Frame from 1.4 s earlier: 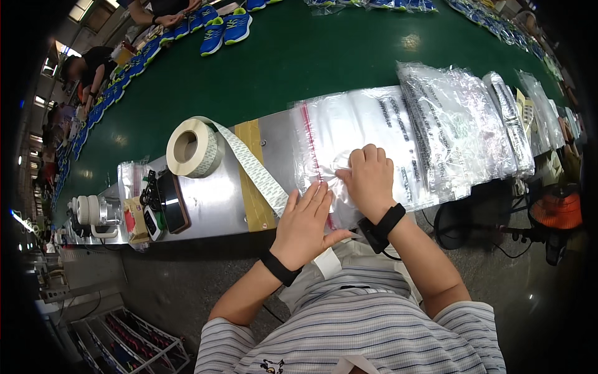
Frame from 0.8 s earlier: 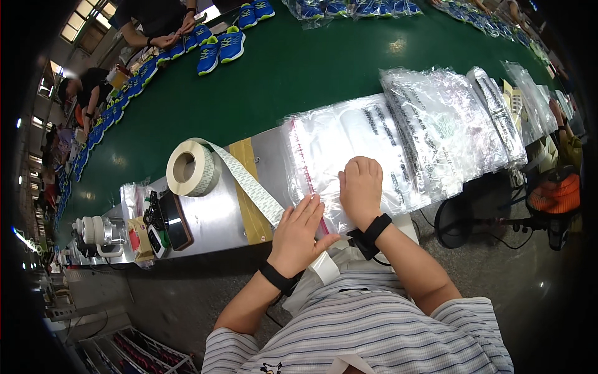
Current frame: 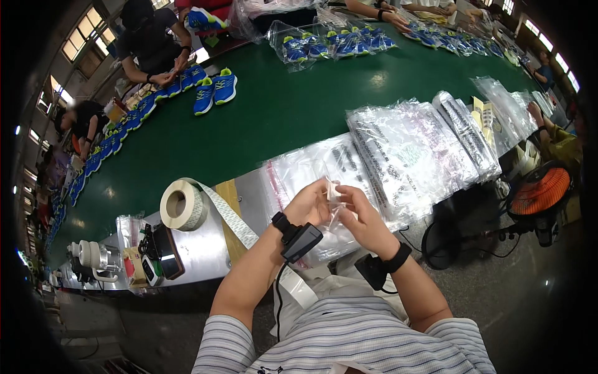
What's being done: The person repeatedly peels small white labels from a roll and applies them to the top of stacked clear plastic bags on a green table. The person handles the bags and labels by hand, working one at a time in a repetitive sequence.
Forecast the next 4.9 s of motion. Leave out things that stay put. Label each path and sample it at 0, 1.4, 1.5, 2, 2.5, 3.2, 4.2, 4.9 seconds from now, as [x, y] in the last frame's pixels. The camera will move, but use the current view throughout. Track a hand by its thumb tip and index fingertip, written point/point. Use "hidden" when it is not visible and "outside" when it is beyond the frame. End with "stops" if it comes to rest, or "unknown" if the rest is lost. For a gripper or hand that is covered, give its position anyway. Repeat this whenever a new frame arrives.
clear plastic bag: [322, 192] [410, 160] [410, 160] [410, 160] [410, 160] [410, 160] [410, 160] hidden
clear plastic bag: hidden [317, 200] [317, 200] [317, 200] [318, 196] [321, 189] [322, 198] [402, 160]
small white label: hidden hidden hidden [245, 250] [271, 222] [308, 183] hidden hidden
left hand: [322, 174]/[341, 185] [270, 275]/[260, 270] [268, 274]/[256, 266] [245, 251]/[250, 244] [311, 261]/[298, 236] [286, 179]/[309, 194] [301, 188]/[327, 197] [263, 279]/[266, 274]
right hand: [335, 214]/[338, 191] [289, 273]/[288, 272] [283, 271]/[281, 269] [295, 262]/[303, 255] [311, 214]/[318, 210] [316, 210]/[321, 205] [331, 241]/[335, 209] [416, 197]/[422, 184]

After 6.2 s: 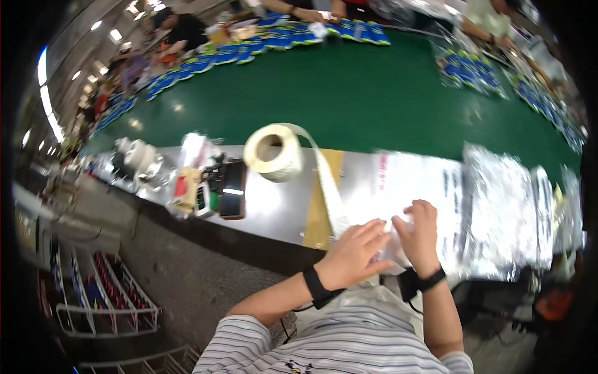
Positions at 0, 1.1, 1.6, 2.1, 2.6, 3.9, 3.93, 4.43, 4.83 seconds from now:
roll of white labels: [274, 152] [274, 152] [274, 152] [274, 152] [277, 150] [284, 159] stops
clear plastic bag: [420, 210] [421, 215] [424, 210] [422, 214] [499, 218] stops
left hand: [385, 259]/[382, 236] [383, 258]/[384, 238] [432, 213]/[433, 218] [349, 220]/[373, 233] [326, 263]/[330, 258] [356, 266]/[356, 258] [356, 264]/[357, 258] [383, 272]/[382, 235] [378, 275]/[377, 239]
right hand: [395, 225]/[407, 217] [426, 225]/[429, 226] [464, 224]/[456, 225] [442, 235]/[446, 225] [482, 248]/[494, 233] [362, 262]/[364, 259] [361, 262]/[364, 260] [393, 223]/[406, 221] [431, 222]/[437, 226]

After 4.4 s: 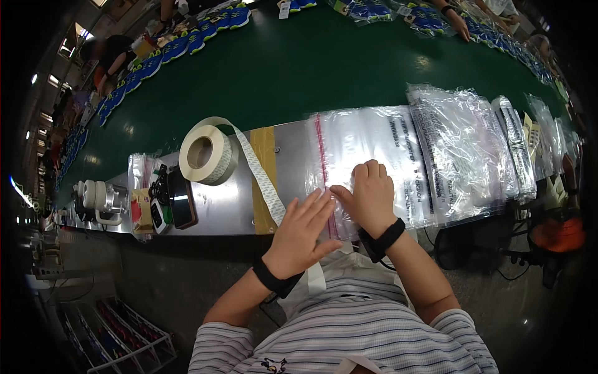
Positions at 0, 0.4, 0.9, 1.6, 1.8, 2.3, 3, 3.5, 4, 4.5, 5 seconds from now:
clear plastic bag: [369, 168] [370, 170] [371, 170] [374, 167] [371, 169] [461, 152] stops
small white label: hidden hidden hidden hidden hidden hidden hidden hidden [304, 219] [323, 212] [343, 205]
left hand: [341, 241]/[329, 203] [340, 245]/[329, 208] [336, 234]/[326, 204] [386, 155]/[396, 165] [343, 158]/[364, 166] [305, 200]/[308, 184] [285, 231]/[296, 230] [294, 244]/[290, 230] [305, 219]/[301, 203] [344, 240]/[330, 207] [339, 238]/[329, 207]
right hand: [341, 186]/[354, 181] [384, 175]/[391, 178] [373, 180]/[377, 180] [391, 197]/[399, 178] [376, 215]/[387, 187] [494, 189]/[495, 189] [307, 245]/[307, 242] [311, 240]/[312, 237] [332, 213]/[344, 209] [360, 179]/[372, 173] [348, 184]/[368, 172]

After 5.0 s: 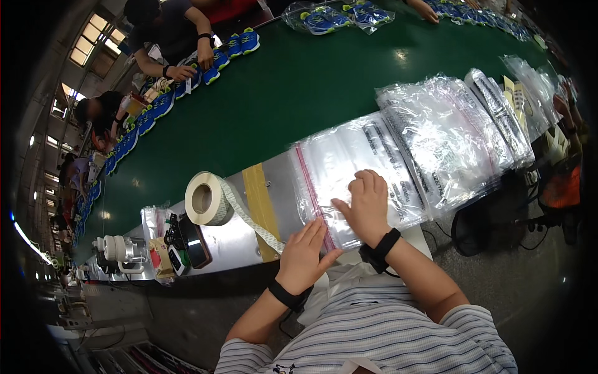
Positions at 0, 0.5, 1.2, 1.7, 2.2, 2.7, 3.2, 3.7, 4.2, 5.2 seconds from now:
clear plastic bag: [353, 180] [356, 176] [351, 182] [421, 150] [442, 142] stops
small white label: [328, 223] [344, 212] hidden hidden hidden hidden hidden hidden hidden hidden
small white label: hidden hidden hidden hidden hidden hidden [288, 247] hidden hidden [365, 177]
left hand: [338, 253]/[324, 226] [331, 198]/[352, 198] [317, 167]/[349, 175] [309, 194]/[319, 184] [260, 281]/[254, 273] [291, 260]/[295, 250] [287, 253]/[287, 244] [346, 249]/[329, 219] [342, 260]/[329, 229] [357, 166]/[373, 173]
right hand: [338, 201]/[353, 186] [360, 193]/[362, 192] [361, 236]/[366, 200] [460, 154]/[451, 158] [500, 173]/[509, 166] [310, 263]/[308, 259] [291, 254]/[298, 252] [332, 202]/[345, 188] [335, 198]/[343, 190] [376, 197]/[374, 177]

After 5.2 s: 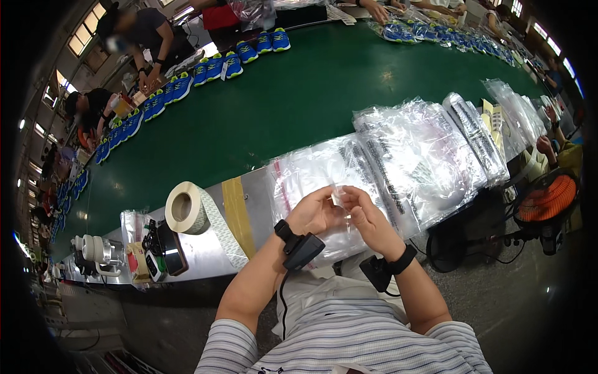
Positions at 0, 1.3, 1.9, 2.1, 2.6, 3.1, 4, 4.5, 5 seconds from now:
clear plastic bag: [327, 196] [408, 162] stops
clear plastic bag: hidden [312, 203] [312, 203] [312, 203] [312, 203] [320, 199] [324, 201] [322, 202] [325, 194]
small white label: hidden hidden hidden hidden [284, 263] hidden hidden hidden [325, 202]
left hand: [331, 184]/[346, 190] [273, 267]/[279, 261] [220, 217]/[232, 215] [220, 235]/[218, 228] [287, 266]/[284, 262] [305, 259]/[293, 233] [309, 266]/[296, 234] [306, 266]/[297, 240] [315, 191]/[332, 192]
right hand: [347, 213]/[346, 194] [286, 260]/[282, 253] [308, 261]/[313, 260] [333, 265]/[340, 264] [293, 263]/[295, 261] [304, 220]/[318, 208] [359, 207]/[371, 188] [340, 209]/[345, 207] [352, 202]/[351, 206]

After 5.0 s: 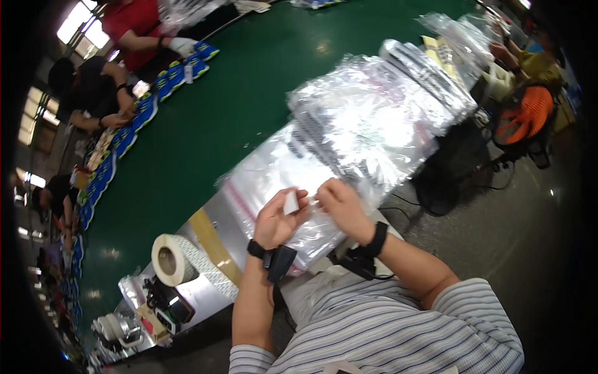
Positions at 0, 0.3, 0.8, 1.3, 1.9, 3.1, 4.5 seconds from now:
clear plastic bag: [290, 192] [285, 198] [295, 196] [370, 125] stops
left hand: [277, 195]/[295, 189] [293, 178]/[310, 182] [249, 225]/[273, 225] [228, 303]/[239, 297] [247, 286]/[252, 277] [297, 269]/[273, 245] [240, 244]/[277, 227]
right hand: [319, 192]/[319, 196] [313, 213]/[311, 195] [302, 213]/[303, 210] [435, 155]/[435, 151] [275, 294]/[275, 291] [279, 229]/[288, 209] [315, 218]/[310, 206]

